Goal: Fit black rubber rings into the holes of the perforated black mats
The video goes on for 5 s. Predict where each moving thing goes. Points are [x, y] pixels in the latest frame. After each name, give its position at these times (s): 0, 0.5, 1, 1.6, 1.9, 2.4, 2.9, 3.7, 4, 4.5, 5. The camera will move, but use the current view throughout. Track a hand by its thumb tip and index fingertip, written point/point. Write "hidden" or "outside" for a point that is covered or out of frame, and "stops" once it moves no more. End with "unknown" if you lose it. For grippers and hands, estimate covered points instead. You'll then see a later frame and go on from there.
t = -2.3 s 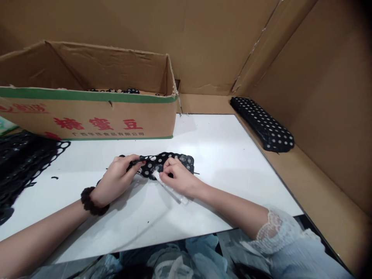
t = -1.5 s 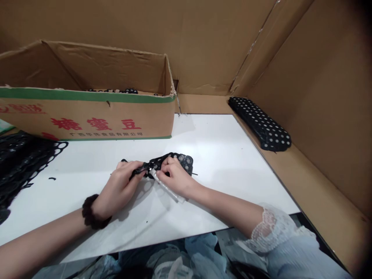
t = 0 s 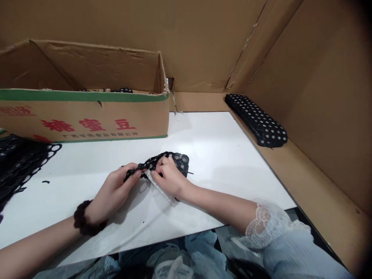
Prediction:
perforated black rubber mat: [148, 165] [145, 164] [145, 164] [144, 164] [144, 164] [144, 165] [145, 168] [143, 165] [144, 164] [139, 165] [134, 166]
white pen-shaped tool: [161, 188] [160, 188] [161, 187] [161, 187] [160, 188] [160, 187] [158, 187] [157, 188] [156, 187] [152, 189] [155, 169]
left hand: [142, 171]/[142, 177] [135, 162]/[137, 165] [134, 161]/[137, 161] [135, 162]/[136, 163] [135, 162]/[136, 162] [135, 162]/[136, 162] [142, 177]/[144, 175] [132, 161]/[133, 163] [136, 166]/[134, 167] [136, 173]/[129, 178] unknown
right hand: [151, 171]/[158, 183] [151, 172]/[160, 183] [152, 171]/[163, 183] [152, 172]/[160, 185] [151, 172]/[161, 183] [150, 172]/[156, 185] [149, 171]/[154, 182] [147, 175]/[154, 185] [149, 172]/[154, 185] [146, 173]/[151, 184] [153, 167]/[151, 169]

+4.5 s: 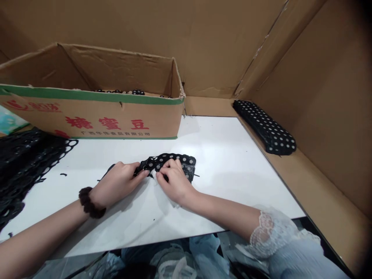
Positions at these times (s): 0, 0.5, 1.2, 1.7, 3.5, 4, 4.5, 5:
perforated black rubber mat: [151, 164] [148, 164] [149, 163] [146, 168] [146, 167] [164, 166] [164, 161] [168, 161]
white pen-shaped tool: [163, 188] [167, 169] [193, 143] stops
right hand: [157, 172]/[162, 183] [166, 167]/[164, 168] [174, 158]/[177, 136] [151, 183]/[154, 161] [163, 173]/[170, 168] [167, 172]/[173, 167] [170, 165]/[177, 152] [184, 144]/[183, 140]

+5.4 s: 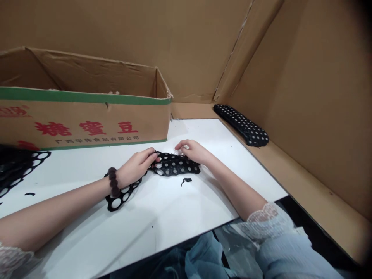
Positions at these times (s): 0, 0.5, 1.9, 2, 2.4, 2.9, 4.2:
perforated black rubber mat: [160, 164] [160, 165] [155, 164] [156, 164] [158, 165] [161, 173] [159, 174]
left hand: [159, 154]/[155, 162] [159, 154]/[157, 163] [155, 151]/[155, 162] [156, 152]/[155, 162] [157, 153]/[156, 163] [160, 158]/[159, 170] [154, 157]/[153, 169]
right hand: [181, 149]/[175, 151] [178, 151]/[177, 153] [169, 148]/[168, 143] [170, 147]/[171, 142] [168, 144]/[171, 150] [174, 145]/[168, 134] [171, 151]/[165, 157]

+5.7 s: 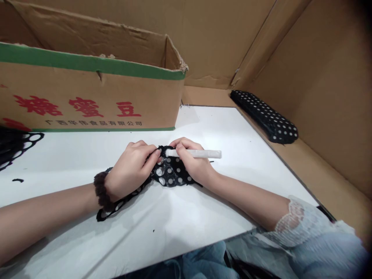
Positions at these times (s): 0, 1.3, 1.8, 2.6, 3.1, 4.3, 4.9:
perforated black rubber mat: [164, 170] [163, 169] [163, 168] [164, 175] [164, 171] [156, 172] [156, 166]
white pen-shaped tool: [193, 153] [190, 149] [191, 147] [183, 165] [178, 165] [175, 171] [187, 169]
left hand: [160, 152]/[157, 165] [157, 150]/[152, 162] [157, 149]/[154, 161] [168, 160]/[156, 167] [162, 161]/[155, 169] [162, 152]/[161, 149] [157, 147]/[155, 147]
right hand: [178, 145]/[172, 152] [175, 143]/[181, 158] [179, 145]/[184, 158] [168, 157]/[172, 153] [165, 151]/[171, 148] [155, 167]/[166, 151] [168, 159]/[175, 148]

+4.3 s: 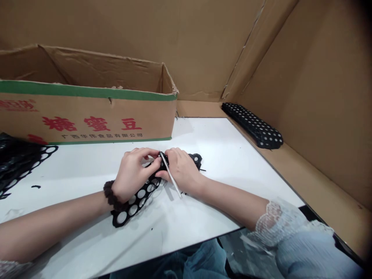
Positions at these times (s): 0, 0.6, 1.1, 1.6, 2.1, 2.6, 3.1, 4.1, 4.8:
perforated black rubber mat: [155, 177] [154, 170] [159, 172] [170, 176] [169, 168] [178, 183] [178, 187] [174, 181] [169, 174]
white pen-shaped tool: [171, 175] [181, 172] [185, 155] [192, 156] [194, 156] [226, 191] [207, 159] [194, 168] [204, 158]
right hand: [154, 171]/[164, 158] [164, 164]/[170, 155] [179, 140]/[180, 139] [182, 141]/[180, 142] [180, 144]/[182, 140] [209, 186]/[210, 176] [197, 151]/[196, 161] [183, 160]/[187, 167] [192, 156]/[196, 166]

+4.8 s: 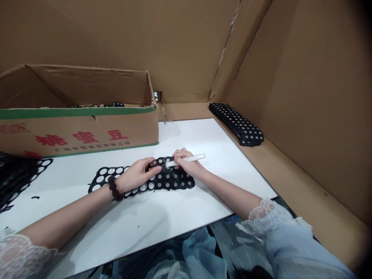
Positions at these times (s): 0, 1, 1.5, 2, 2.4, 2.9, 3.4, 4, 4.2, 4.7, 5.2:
perforated black rubber mat: [153, 177] [147, 167] [145, 169] [146, 171] [143, 170] [146, 179] [140, 174] [150, 168] [149, 167] [149, 169] [149, 171]
white pen-shaped tool: [185, 160] [173, 156] [179, 154] [174, 163] [176, 162] [175, 166] [175, 168] [182, 153] [185, 151] [179, 158] [181, 156]
left hand: [161, 165]/[153, 171] [153, 159]/[147, 163] [152, 159]/[154, 148] [151, 161]/[148, 156] [132, 145]/[131, 144] [154, 161]/[156, 156] [49, 80]/[49, 69] [159, 176]/[157, 151] [158, 176]/[155, 153] [159, 177]/[153, 157] [158, 171]/[152, 169]
right hand: [175, 160]/[178, 168] [161, 154]/[167, 163] [171, 144]/[168, 145] [160, 158]/[158, 160] [162, 158]/[159, 161] [159, 159]/[156, 162] [160, 163]/[157, 164] [173, 146]/[172, 139] [175, 143]/[175, 148] [167, 154]/[168, 164] [171, 159]/[165, 165]

